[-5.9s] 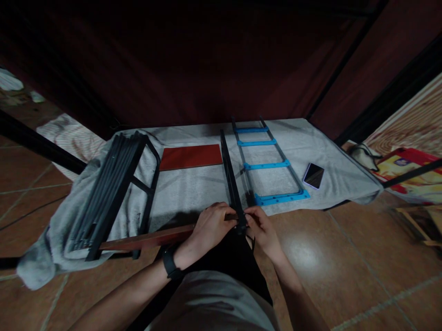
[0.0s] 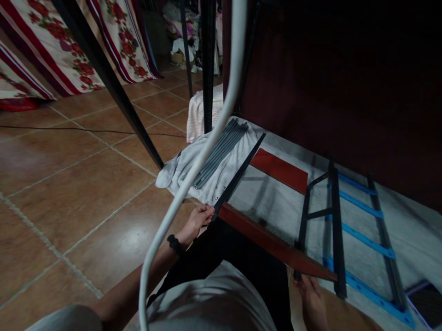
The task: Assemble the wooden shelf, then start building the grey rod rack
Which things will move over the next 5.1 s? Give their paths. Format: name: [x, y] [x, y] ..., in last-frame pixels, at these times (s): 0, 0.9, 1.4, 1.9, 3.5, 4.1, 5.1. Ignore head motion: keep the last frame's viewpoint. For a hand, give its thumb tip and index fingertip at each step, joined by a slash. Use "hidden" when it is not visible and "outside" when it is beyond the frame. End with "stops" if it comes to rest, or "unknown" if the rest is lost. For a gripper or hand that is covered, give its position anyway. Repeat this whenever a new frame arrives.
left hand: [217, 210]/[214, 214] [217, 211]/[213, 214] [216, 213]/[213, 216] [215, 202]/[214, 206] [217, 196]/[216, 199] stops

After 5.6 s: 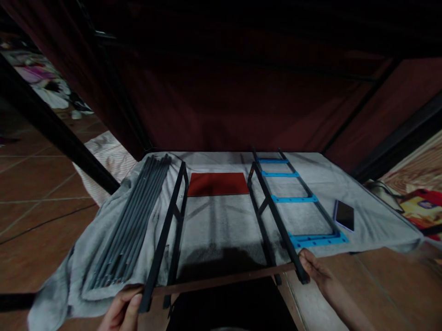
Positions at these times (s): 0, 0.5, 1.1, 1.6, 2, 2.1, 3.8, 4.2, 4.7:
black metal side frame: [172, 219] [174, 213] [173, 211] [174, 211] [173, 213] [173, 213] [173, 222] [175, 231] [175, 231]
black metal side frame: [267, 203] [266, 204] [266, 212] stops
reddish-brown wooden shelf board: [224, 279] [225, 277] hidden hidden hidden hidden [177, 301] stops
right hand: [299, 255]/[306, 273] [303, 245]/[301, 263] [233, 168]/[230, 172] [214, 178]/[216, 175] [216, 172]/[218, 171] [216, 173]/[218, 170] [221, 180]/[221, 180] [221, 180]/[223, 180] [222, 181]/[226, 181]

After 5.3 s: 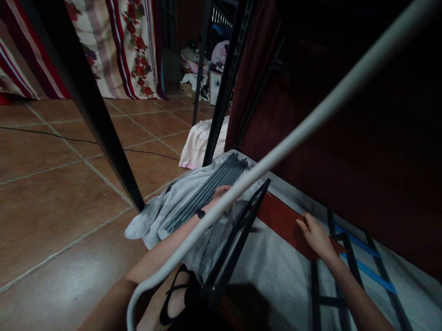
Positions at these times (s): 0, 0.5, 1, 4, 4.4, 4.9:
black metal side frame: [240, 234] [242, 228] [241, 229] [245, 223] stops
left hand: [238, 192]/[236, 191] [258, 184]/[256, 182] [258, 187]/[256, 187] [262, 190]/[260, 189] stops
right hand: [298, 220]/[299, 220] [298, 221]/[299, 220] [298, 220]/[298, 219] [265, 194]/[263, 192] [279, 206]/[276, 197] [341, 267]/[332, 253]

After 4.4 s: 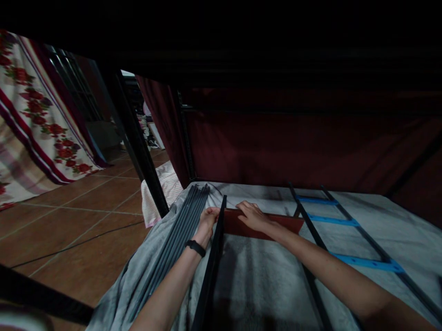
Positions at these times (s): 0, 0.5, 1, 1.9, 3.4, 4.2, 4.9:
black metal side frame: [214, 253] [212, 250] [210, 259] [212, 264] hidden [214, 262] [214, 262]
right hand: [240, 217]/[235, 209] [300, 239]/[292, 231] [311, 263]/[303, 257] [275, 227]/[269, 215] [249, 217]/[250, 218] stops

